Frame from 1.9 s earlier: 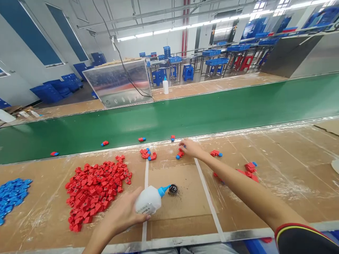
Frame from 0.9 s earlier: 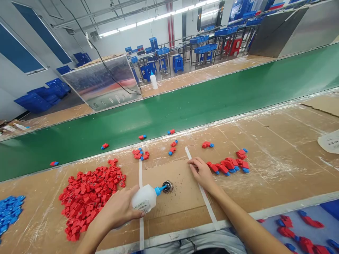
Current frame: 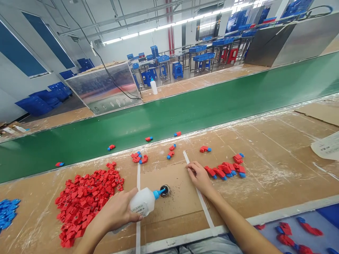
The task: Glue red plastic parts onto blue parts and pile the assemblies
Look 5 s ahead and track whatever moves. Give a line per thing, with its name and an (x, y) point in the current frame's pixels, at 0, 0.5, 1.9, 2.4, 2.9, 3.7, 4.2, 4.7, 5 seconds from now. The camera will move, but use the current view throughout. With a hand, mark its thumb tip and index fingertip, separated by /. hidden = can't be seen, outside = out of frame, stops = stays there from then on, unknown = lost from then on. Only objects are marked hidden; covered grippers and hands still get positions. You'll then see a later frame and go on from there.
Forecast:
white glue bottle with blue nozzle: (143, 202) (143, 202) hidden hidden outside outside hidden hidden hidden
red and blue plastic part: (149, 139) (149, 139) (149, 142) (148, 149) (149, 157) (184, 204) (164, 215) (152, 218) (155, 224)
right hand: (189, 168)/(186, 170) (189, 169)/(186, 170) (160, 143)/(160, 142) (168, 147)/(166, 146) (168, 152)/(170, 150) (207, 187)/(201, 185) (193, 189)/(190, 182) (190, 185)/(192, 179) (197, 196)/(193, 189)

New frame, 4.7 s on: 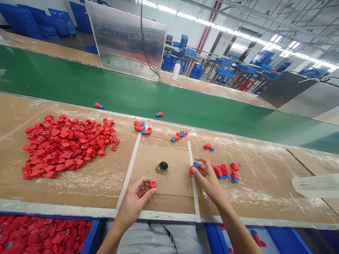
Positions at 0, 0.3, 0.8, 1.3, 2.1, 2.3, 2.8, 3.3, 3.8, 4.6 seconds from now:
red and blue plastic part: (194, 168) (193, 177) (184, 167) (175, 169) (172, 169) (172, 169) (172, 169) (173, 167) (168, 179) (162, 191)
small red plastic block: (153, 185) (154, 186) (154, 187) (154, 189) (154, 188) (153, 188) (105, 179) stops
small red plastic block: hidden hidden hidden hidden hidden hidden hidden (122, 157) (155, 184) (155, 190)
left hand: (156, 189)/(155, 185) (156, 190)/(156, 186) (156, 192)/(156, 188) (155, 192)/(157, 188) (155, 193)/(158, 183) (153, 191)/(155, 183) (108, 165)/(108, 159) (125, 160)/(126, 158) (157, 190)/(159, 184) (157, 194)/(161, 190)
right hand: (194, 168)/(194, 164) (193, 181)/(189, 174) (184, 170)/(181, 167) (174, 171)/(171, 166) (172, 172)/(169, 167) (172, 172)/(169, 167) (172, 172)/(170, 167) (173, 170)/(171, 165) (170, 183)/(167, 175) (162, 194)/(157, 192)

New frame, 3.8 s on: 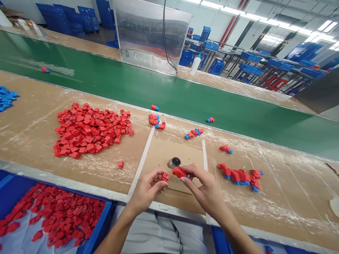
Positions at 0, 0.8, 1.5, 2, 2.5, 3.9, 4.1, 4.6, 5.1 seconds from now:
red and blue plastic part: (181, 173) (172, 183) (243, 154) (243, 159) stops
small red plastic block: (166, 176) (166, 182) (236, 153) stops
red and blue plastic part: (211, 120) (211, 120) (211, 120) (225, 119) (233, 118) (189, 161) (185, 162) (180, 162) (180, 160)
small red plastic block: hidden hidden hidden hidden (117, 138) (162, 174) (162, 175) (163, 176) (163, 177)
left hand: (168, 182)/(170, 177) (167, 186)/(172, 183) (135, 158)/(133, 150) (118, 135)/(116, 132) (119, 140)/(118, 141) (165, 179)/(166, 172) (165, 181)/(165, 174) (165, 182)/(166, 175) (165, 184)/(166, 177)
right hand: (182, 177)/(179, 169) (173, 187)/(167, 184) (241, 156)/(238, 154) (220, 118)/(223, 118) (227, 128)/(229, 128) (186, 163)/(184, 159) (184, 164)/(182, 162) (182, 164)/(180, 163) (183, 162)/(180, 158)

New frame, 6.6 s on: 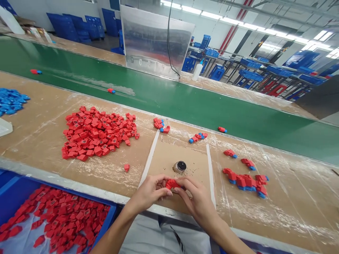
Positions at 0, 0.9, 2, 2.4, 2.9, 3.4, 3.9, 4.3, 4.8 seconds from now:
red and blue plastic part: (174, 184) (241, 164) stops
small red plastic block: (168, 184) (235, 161) stops
red and blue plastic part: (222, 130) (231, 128) (211, 165) (196, 164) (191, 166) (189, 167) (189, 164) (188, 165) (174, 181)
small red plastic block: hidden hidden (150, 168) (156, 172) (164, 178) (166, 179) (166, 181) stops
right hand: (176, 187)/(172, 187) (231, 130)/(230, 126) (210, 166)/(204, 161) (197, 167)/(191, 159) (193, 169)/(189, 163) (192, 169)/(186, 165) (191, 166)/(187, 161) (190, 168)/(188, 162) (178, 184)/(173, 178)

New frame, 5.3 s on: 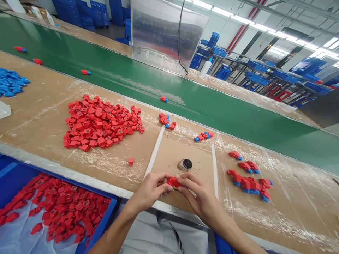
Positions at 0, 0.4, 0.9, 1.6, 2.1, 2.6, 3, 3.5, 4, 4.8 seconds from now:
red and blue plastic part: (210, 134) (210, 134) (210, 134) (210, 134) (205, 129) (207, 130) stops
red and blue plastic part: (175, 182) (185, 180) (238, 155) (235, 155) stops
small red plastic block: (170, 181) (176, 179) (229, 154) hidden hidden hidden hidden (234, 154) stops
red and blue plastic part: (164, 99) (164, 99) (164, 99) (164, 99) (164, 99) (186, 102) (221, 122) (212, 165) (205, 167) (191, 179)
small red plastic block: hidden hidden hidden (145, 137) (155, 159) (165, 167) (173, 174) (173, 176) stops
left hand: (174, 187)/(178, 184) (172, 185)/(174, 172) (142, 129)/(143, 128) (148, 139)/(148, 140) (159, 161)/(157, 157) unknown
right hand: (182, 186)/(174, 184) (193, 180)/(186, 176) (239, 156)/(235, 153) (209, 126)/(209, 128) (199, 120)/(202, 119) (183, 107)/(184, 107) (204, 132)/(199, 132) (201, 166)/(198, 161) (198, 168)/(196, 163) (190, 180)/(186, 173)

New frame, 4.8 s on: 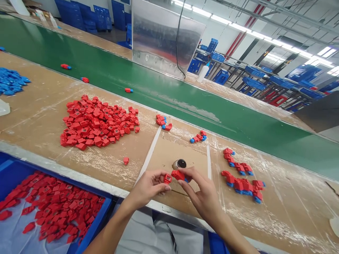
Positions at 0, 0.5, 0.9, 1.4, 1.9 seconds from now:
red and blue plastic part: (179, 176) (174, 180) (169, 181) (266, 150) hidden
small red plastic block: (167, 179) (168, 181) (166, 182) (218, 158) hidden
left hand: (171, 187)/(173, 181) (171, 189)/(174, 186) (169, 189)/(171, 191) (143, 142)/(144, 139) (139, 133)/(138, 133)
right hand: (182, 180)/(179, 173) (177, 184)/(172, 180) (175, 186)/(169, 185) (222, 163)/(221, 159) (209, 145)/(205, 140)

